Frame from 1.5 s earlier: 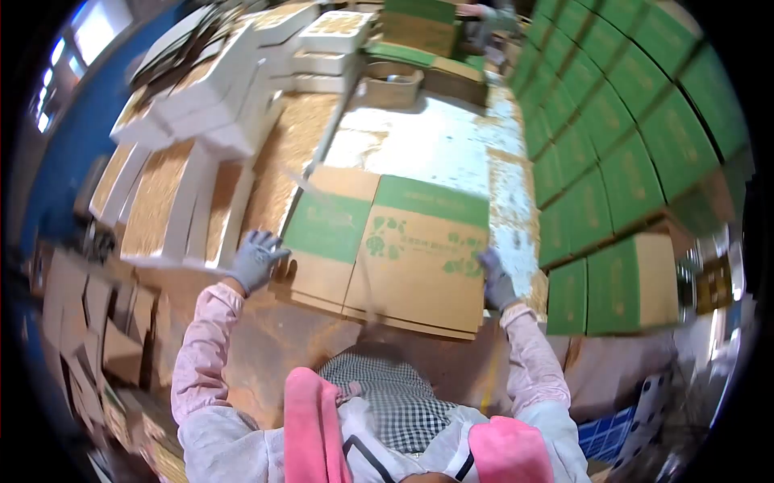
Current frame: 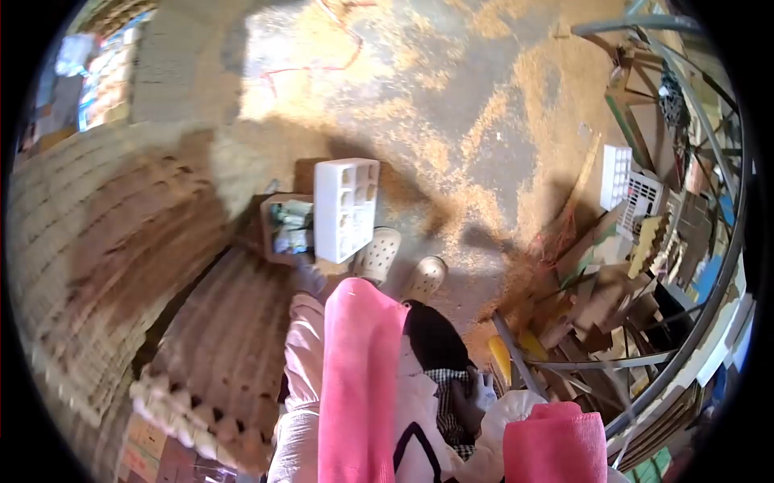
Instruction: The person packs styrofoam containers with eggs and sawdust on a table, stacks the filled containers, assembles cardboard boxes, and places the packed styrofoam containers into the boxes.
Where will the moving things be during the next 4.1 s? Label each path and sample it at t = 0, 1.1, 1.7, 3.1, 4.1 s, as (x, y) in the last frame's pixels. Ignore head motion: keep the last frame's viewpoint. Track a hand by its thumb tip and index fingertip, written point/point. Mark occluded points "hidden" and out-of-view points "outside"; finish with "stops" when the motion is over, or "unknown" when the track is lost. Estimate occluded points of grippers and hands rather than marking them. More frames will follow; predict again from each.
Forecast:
small cardboard box of packets: (289, 228) hidden outside hidden outside
green and brown cardboard carton: (632, 428) (632, 428) (632, 428) (652, 466) hidden
right hand: (455, 386)/(472, 370) outside (565, 476)/(559, 476) (650, 481)/(647, 478) unknown

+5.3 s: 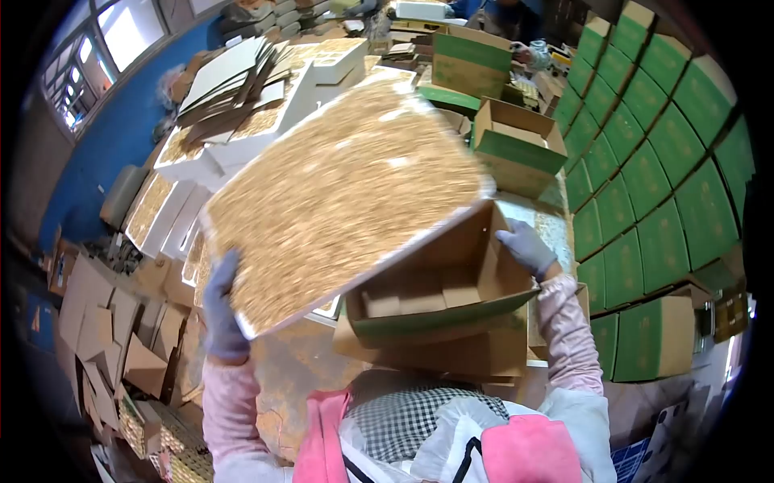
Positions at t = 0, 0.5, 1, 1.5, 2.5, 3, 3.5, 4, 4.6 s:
green and brown cardboard carton: (438, 284) (441, 310) (430, 276) (428, 275) (441, 287) (431, 276) (449, 285) (455, 275) (452, 283)
sawdust-filled styrofoam tray: (345, 199) (436, 249) (417, 288) (417, 288) hidden hidden hidden hidden hidden
sawdust-filled styrofoam tray: hidden (231, 255) (231, 255) (224, 273) (425, 267) (430, 273) stops
cardboard liner sheet: (224, 70) (224, 70) (224, 70) (224, 70) (224, 70) (224, 70) (296, 93) (423, 153) (438, 269)
left hand: (233, 257)/(253, 245) (370, 251)/(380, 247) (297, 273)/(251, 256) (206, 314)/(206, 306) (366, 260)/(370, 248) (278, 85)/(247, 50) (291, 67)/(295, 51) (351, 200)/(349, 180) (380, 318)/(400, 312)
right hand: (497, 236)/(497, 234) (514, 245)/(508, 239) (512, 238)/(504, 234) (504, 236)/(500, 230) (515, 248)/(510, 239) (508, 242)/(507, 233) (531, 256)/(531, 245) (555, 303)/(557, 300) (544, 240)/(542, 220)

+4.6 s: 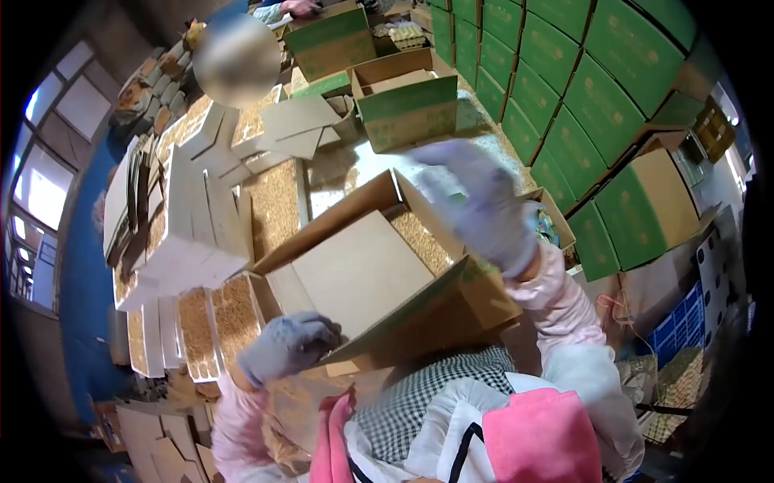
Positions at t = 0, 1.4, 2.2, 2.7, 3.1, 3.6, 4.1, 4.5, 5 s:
green and brown cardboard carton: (375, 278) (386, 226) (450, 132) stops
cardboard liner sheet: (353, 273) (454, 133) (454, 133) (454, 133) (454, 133) (454, 133) (454, 133) hidden hidden
green and brown cardboard carton: (426, 333) (426, 333) (426, 333) (362, 294) (387, 267) (400, 264) (400, 272) (344, 281) (370, 237)
left hand: (317, 349)/(330, 335) (300, 262)/(301, 257) (357, 350)/(341, 310) (286, 344)/(265, 311) (344, 305)/(351, 270) (337, 243)/(327, 188) (371, 258)/(357, 238) (301, 306)/(300, 285) (261, 303)/(236, 291)
right hand: (418, 200)/(407, 178) (434, 200)/(423, 195) (502, 305)/(503, 262) (490, 314)/(502, 245) (401, 193)/(448, 136) (453, 218)/(463, 169) (462, 223)/(460, 189) (331, 302)/(320, 246) (424, 191)/(415, 178)

